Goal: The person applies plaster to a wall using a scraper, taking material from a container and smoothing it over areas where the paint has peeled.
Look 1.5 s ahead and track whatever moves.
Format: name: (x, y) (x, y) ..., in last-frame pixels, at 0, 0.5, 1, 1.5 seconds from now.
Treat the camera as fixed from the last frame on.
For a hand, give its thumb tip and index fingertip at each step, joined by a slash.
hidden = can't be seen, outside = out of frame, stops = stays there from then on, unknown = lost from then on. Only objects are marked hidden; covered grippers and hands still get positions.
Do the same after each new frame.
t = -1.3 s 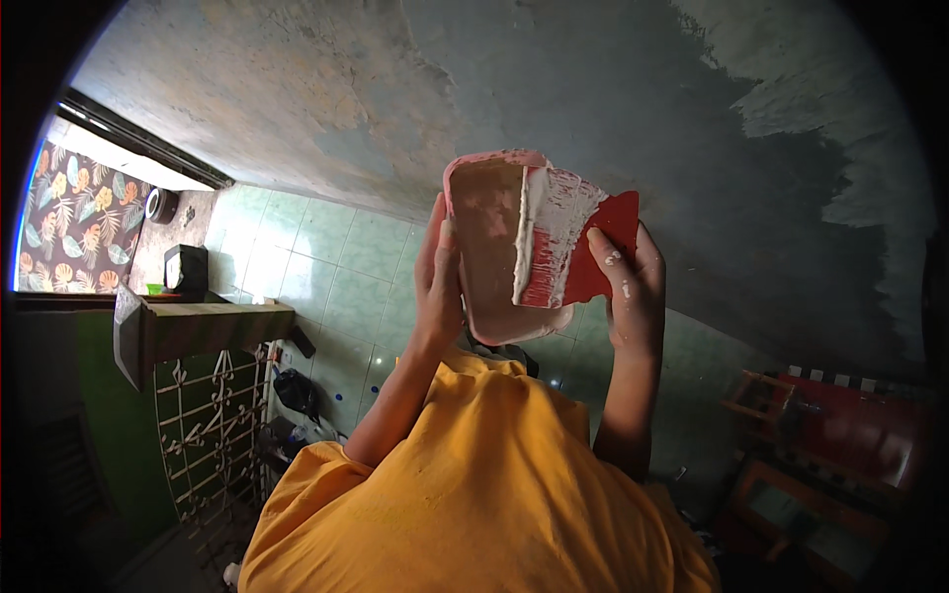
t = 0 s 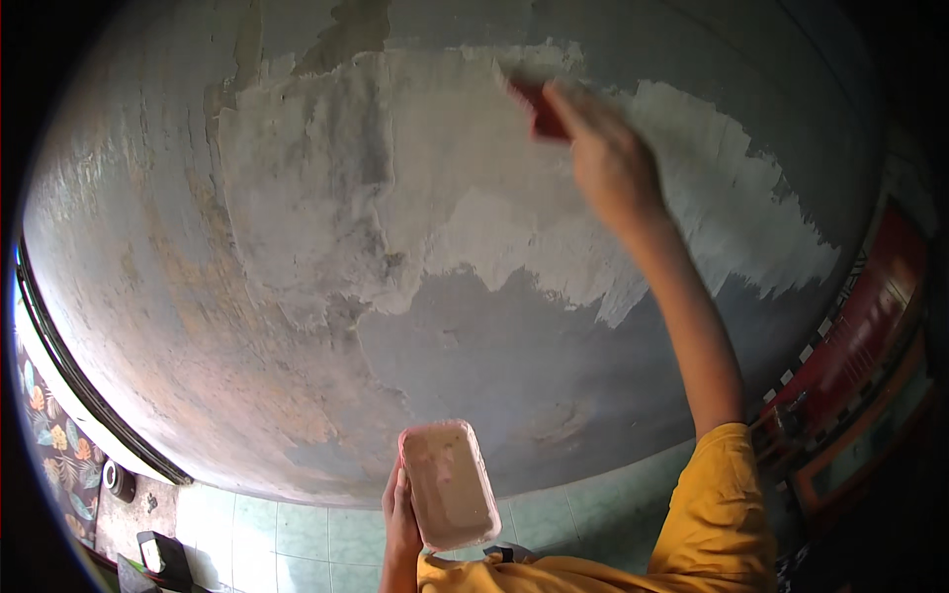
red plastic scraper: (540, 101) (517, 90) (581, 97) (578, 104)
right hand: (574, 132)/(561, 92) (560, 126)/(540, 89) (606, 133)/(590, 92) (613, 149)/(596, 109)

